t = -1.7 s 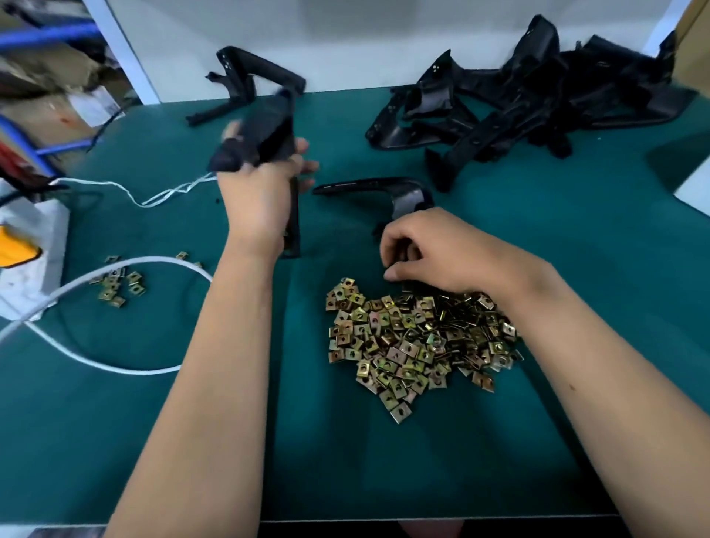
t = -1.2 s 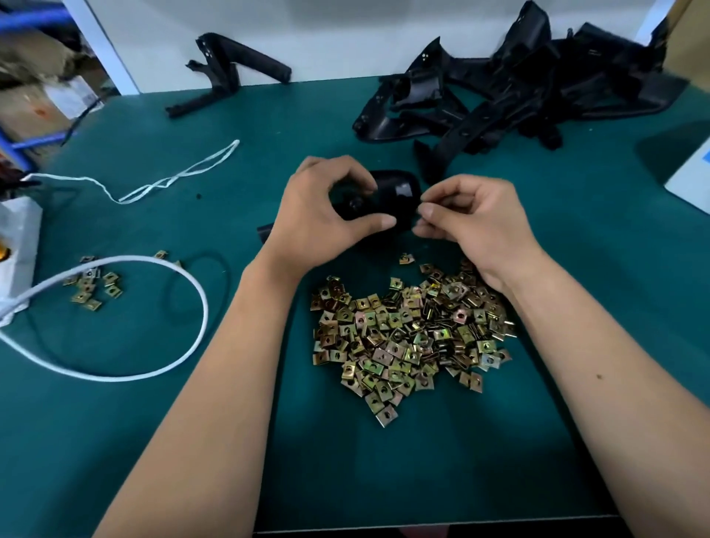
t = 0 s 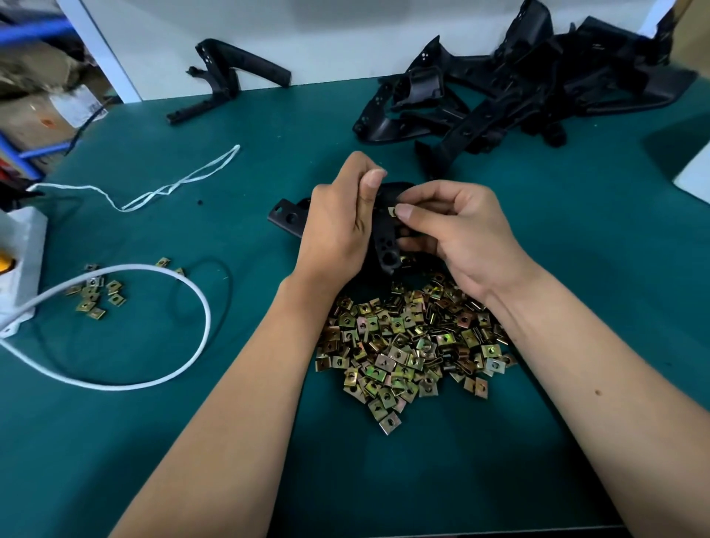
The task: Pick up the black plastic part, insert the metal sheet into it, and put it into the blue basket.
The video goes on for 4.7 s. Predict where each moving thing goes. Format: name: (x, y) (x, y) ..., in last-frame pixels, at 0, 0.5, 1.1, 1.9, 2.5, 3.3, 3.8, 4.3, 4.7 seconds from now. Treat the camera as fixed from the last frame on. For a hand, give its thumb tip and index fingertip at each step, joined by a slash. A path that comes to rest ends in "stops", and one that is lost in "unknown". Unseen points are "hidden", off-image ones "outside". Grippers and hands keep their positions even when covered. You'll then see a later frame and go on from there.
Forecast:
black plastic bracket: (372, 231) (373, 229) (376, 231) (381, 238) (360, 232) stops
brass metal clip: (393, 211) (396, 210) (396, 215) (393, 213) (357, 204) stops
brass metal clip: hidden hidden hidden hidden (401, 256) (392, 216) (390, 221) (386, 215) (383, 227)
left hand: (371, 163)/(372, 182) (372, 164)/(373, 182) (381, 171)/(377, 190) (395, 170)/(381, 184) (349, 161)/(341, 181) stops
right hand: (398, 213)/(398, 206) (400, 210)/(410, 195) (398, 216)/(414, 202) (400, 210)/(406, 209) (396, 249)/(397, 241) (401, 221)/(387, 209) (397, 224)/(383, 208) (393, 214)/(385, 217) (387, 218)/(384, 240)

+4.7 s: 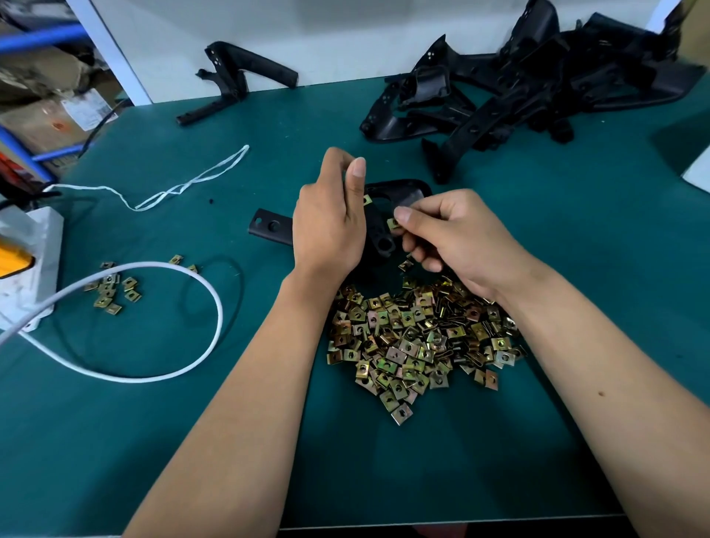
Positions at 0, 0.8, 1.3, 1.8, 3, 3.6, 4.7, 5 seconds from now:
black plastic bracket: (369, 228) (373, 227) (377, 233) (373, 229) outside outside hidden hidden
black plastic bracket: (402, 192) (402, 192) (402, 192) (402, 192) hidden hidden (396, 203) (406, 206)
brass metal clip: (393, 223) (391, 226) (383, 228) (383, 220) hidden outside hidden hidden
left hand: (354, 155)/(352, 178) (354, 153)/(350, 174) (353, 152)/(347, 171) (359, 144)/(332, 167) outside outside (461, 183)/(444, 166) (351, 200)/(378, 174)
right hand: (396, 214)/(394, 236) (393, 214)/(392, 237) (388, 215)/(386, 239) (372, 234)/(383, 224) outside outside (473, 246)/(491, 245) (410, 242)/(434, 241)

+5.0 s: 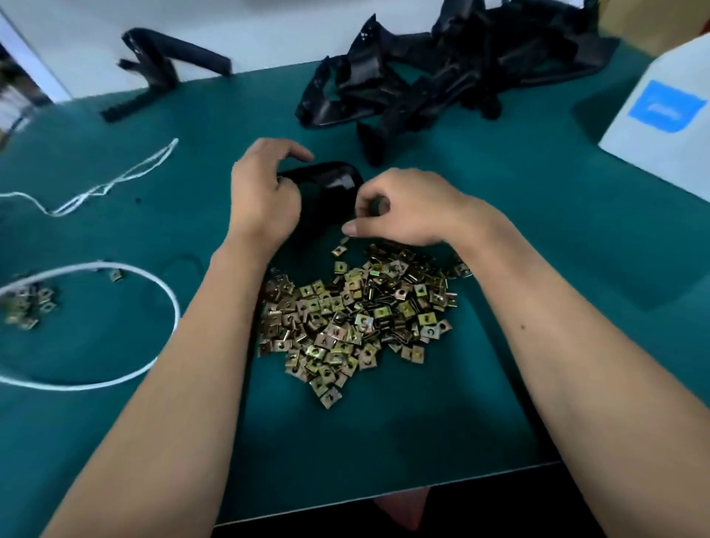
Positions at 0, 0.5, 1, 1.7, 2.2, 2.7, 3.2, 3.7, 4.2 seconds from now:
black plastic bracket: (322, 191) (326, 195) (285, 126) (318, 188) (325, 189) (330, 186) (331, 185) (331, 183) (317, 185)
brass metal clip: (339, 251) (337, 254) (351, 187) (372, 177) (361, 172) (362, 184) (356, 193) (354, 184) (328, 162)
left hand: (278, 190)/(305, 161) (322, 208)/(328, 175) (272, 151)/(265, 149) (334, 185)/(317, 202) (352, 197)/(335, 194) (358, 197)/(341, 192) (361, 198)/(330, 211) (360, 189)/(324, 209) (309, 153)/(277, 202)
right hand: (339, 227)/(364, 225) (337, 257)/(333, 248) (357, 183)/(340, 177) (375, 174)/(363, 172) (362, 174)/(361, 169) (365, 178)/(365, 170) (357, 184)/(357, 171) (370, 162)/(354, 173) (358, 252)/(368, 250)

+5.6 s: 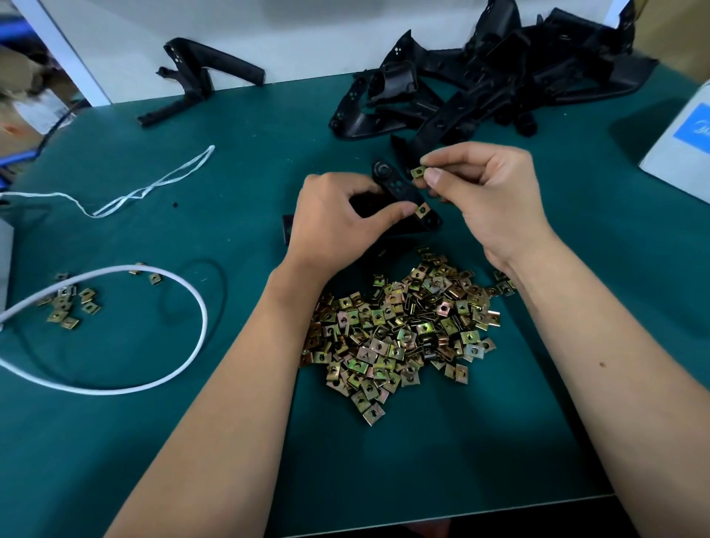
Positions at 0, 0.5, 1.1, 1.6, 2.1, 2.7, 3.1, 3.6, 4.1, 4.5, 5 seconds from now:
black plastic bracket: (394, 202) (397, 204) (396, 200) (395, 198) (394, 198) (389, 197) (388, 193) (458, 183) outside outside outside
brass metal clip: (418, 172) (410, 176) (410, 180) (408, 181) (408, 182) (399, 186) (397, 185) (589, 334) outside outside outside
left hand: (413, 197)/(390, 203) (417, 201)/(389, 213) (416, 202)/(389, 215) (413, 207)/(386, 158) (418, 210)/(396, 147) (415, 203)/(386, 133) (412, 202)/(381, 133) (486, 158)/(486, 114) outside outside outside
right hand: (430, 178)/(425, 162) (419, 178)/(414, 164) (419, 181)/(414, 166) (410, 173)/(416, 160) (409, 178)/(407, 178) (410, 173)/(406, 200) (414, 174)/(410, 197) (470, 183)/(489, 177) outside outside outside

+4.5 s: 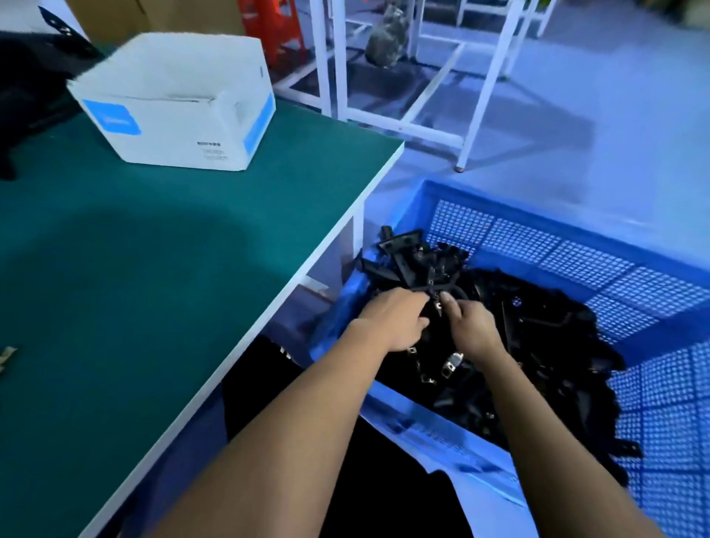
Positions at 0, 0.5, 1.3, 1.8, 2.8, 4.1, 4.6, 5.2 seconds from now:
black plastic bracket: (433, 300) (434, 281) hidden hidden hidden hidden hidden hidden
left hand: (426, 319)/(420, 306) (426, 274)/(430, 270) outside outside outside outside outside outside
right hand: (443, 293)/(453, 329) (446, 270)/(450, 280) outside outside outside outside outside outside

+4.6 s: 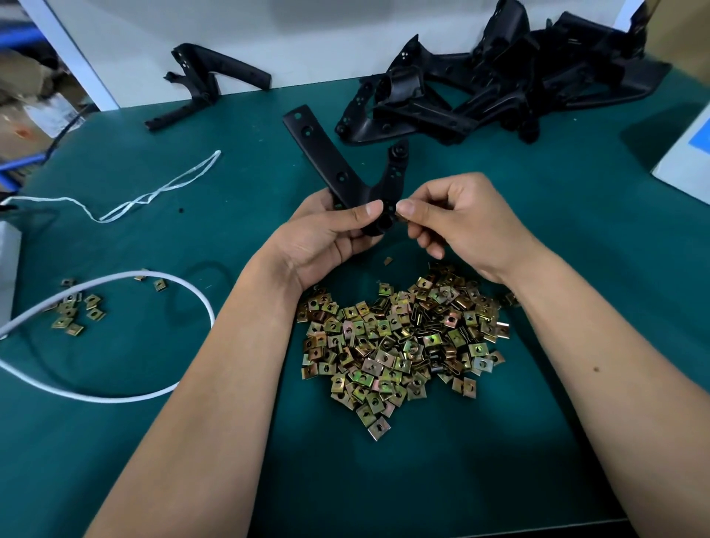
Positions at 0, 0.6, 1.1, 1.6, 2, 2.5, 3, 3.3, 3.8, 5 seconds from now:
black plastic bracket: (355, 194) (351, 182) (361, 188) (334, 186) (333, 196) (348, 203) (350, 201) (354, 204) (311, 185) (251, 198)
brass metal clip: (397, 209) (392, 191) (400, 200) (382, 198) (374, 202) (390, 218) (390, 223) (396, 226) (355, 190) (294, 189)
brass metal clip: hidden hidden hidden (432, 269) (412, 201) (408, 183) (398, 187) (398, 190) (415, 186) (99, 284)
left hand: (379, 208)/(381, 192) (380, 195)/(378, 183) (390, 205)/(392, 191) (372, 195)/(356, 165) (364, 178)/(356, 176) (383, 190)/(371, 188) (387, 196)/(376, 193) (389, 201)/(374, 205) (342, 170)/(326, 177) (278, 178)/(261, 188)
right hand: (399, 206)/(405, 222) (411, 175)/(403, 202) (409, 201)/(407, 209) (428, 270)/(433, 260) (415, 203)/(405, 194) (410, 185)/(412, 175) (401, 191)/(405, 184) (400, 194)/(416, 181) (419, 189)/(420, 181) (330, 301)/(321, 297)

